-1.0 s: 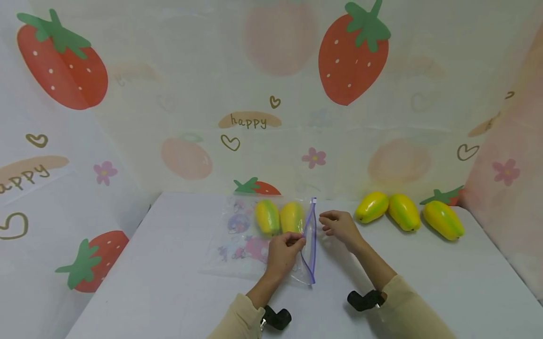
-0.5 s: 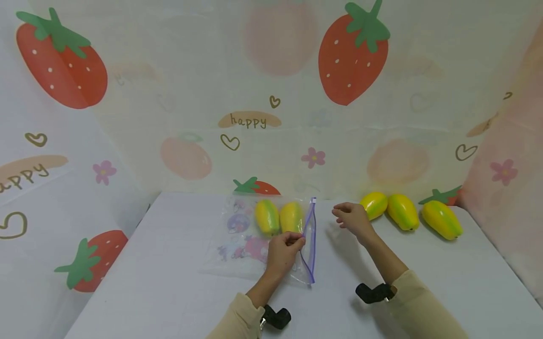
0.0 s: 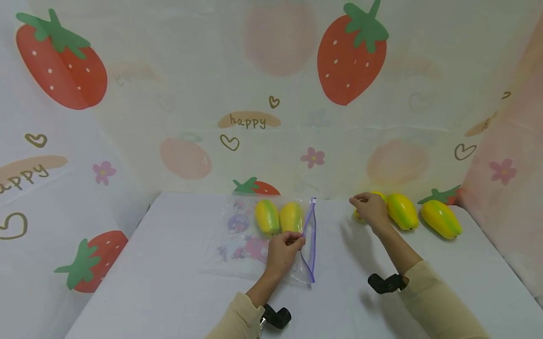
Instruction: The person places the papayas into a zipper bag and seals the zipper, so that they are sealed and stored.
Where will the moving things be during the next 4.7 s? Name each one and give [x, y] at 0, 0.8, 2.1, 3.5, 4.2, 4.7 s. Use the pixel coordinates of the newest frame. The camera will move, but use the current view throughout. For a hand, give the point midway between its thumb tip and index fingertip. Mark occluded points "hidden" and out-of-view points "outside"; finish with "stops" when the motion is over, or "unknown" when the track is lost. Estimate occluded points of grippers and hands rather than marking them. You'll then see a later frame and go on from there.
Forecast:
right hand: [343, 197] [367, 191] [357, 197] stops

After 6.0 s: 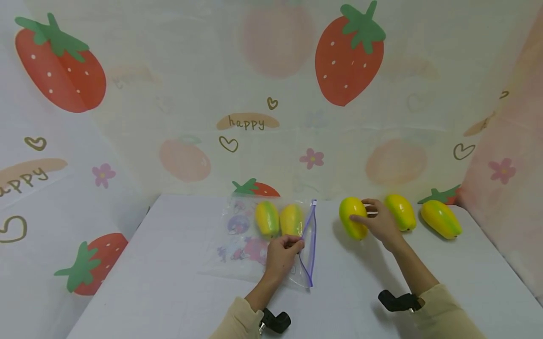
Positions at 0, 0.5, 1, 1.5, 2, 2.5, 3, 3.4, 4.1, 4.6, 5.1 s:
yellow-green papaya: [354, 218] [348, 220] [343, 223] [335, 226] [326, 231] [316, 230] [311, 231] [305, 226] [299, 222] [294, 220] [292, 219]
yellow papaya with green stripe: [267, 219] [267, 219] [267, 219] [267, 219] [267, 219] [265, 219] [261, 219] [255, 217] [249, 217] [244, 217] [244, 217]
yellow papaya: [292, 221] [292, 221] [292, 221] [292, 221] [292, 221] [289, 221] [284, 220] [280, 218] [274, 217] [268, 217] [268, 217]
right hand: [347, 206] [342, 208] [337, 209] [329, 212] [320, 217] [311, 216] [307, 218] stops

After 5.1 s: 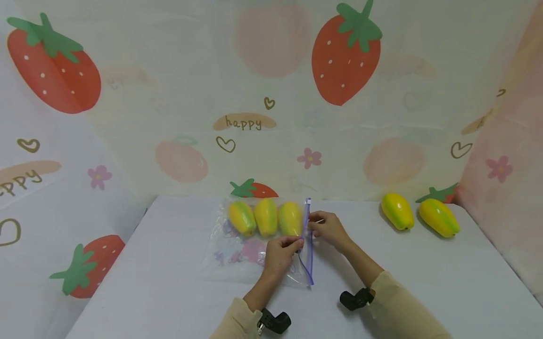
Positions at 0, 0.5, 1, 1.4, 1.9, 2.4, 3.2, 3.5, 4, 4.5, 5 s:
right hand: [303, 217] [306, 214] [308, 211] [312, 209] [324, 206] [345, 195] [369, 193] [377, 197] [383, 201] [386, 202] [387, 203]

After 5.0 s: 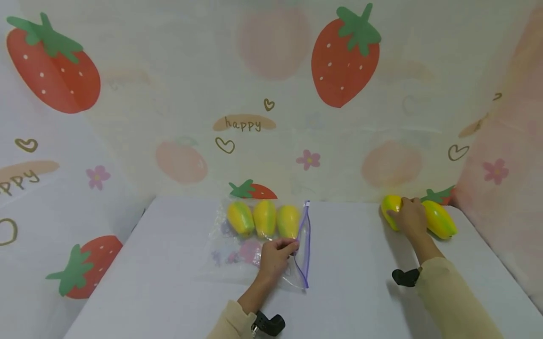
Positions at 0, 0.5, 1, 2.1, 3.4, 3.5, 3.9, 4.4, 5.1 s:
yellow-green papaya: [394, 213] [393, 212] [392, 213] [381, 219] [335, 243] [331, 246] [318, 253] [310, 257] [307, 255]
right hand: [385, 204] [384, 204] [383, 204] [372, 209] [328, 232] [324, 235] [310, 242] [300, 246] [306, 247]

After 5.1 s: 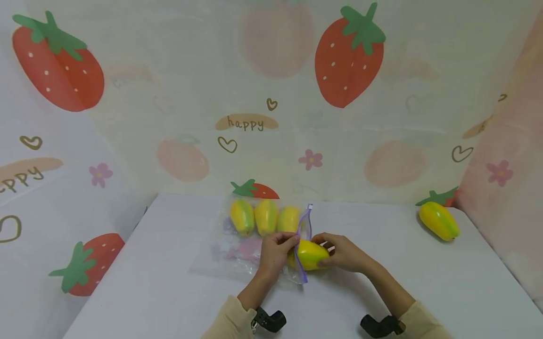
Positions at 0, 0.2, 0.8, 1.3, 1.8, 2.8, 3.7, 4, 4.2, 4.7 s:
yellow-green papaya: [308, 255] [303, 256] [297, 256] [271, 253] stops
right hand: [307, 247] [303, 247] [303, 248] [291, 250] [305, 239] [339, 217] [369, 201] [380, 198] [388, 197] [404, 197]

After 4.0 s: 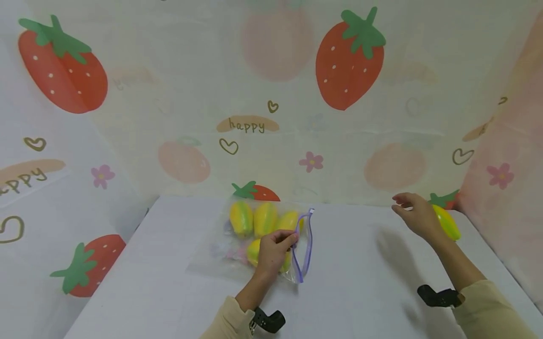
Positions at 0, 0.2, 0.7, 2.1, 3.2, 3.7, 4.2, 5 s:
yellow-green papaya: [445, 222] [445, 222] [445, 222] [436, 223] [433, 224] [433, 224] [425, 224] [404, 232]
right hand: [381, 200] [389, 199] [405, 199] [428, 215] [423, 216] [423, 216] [414, 216] [393, 224]

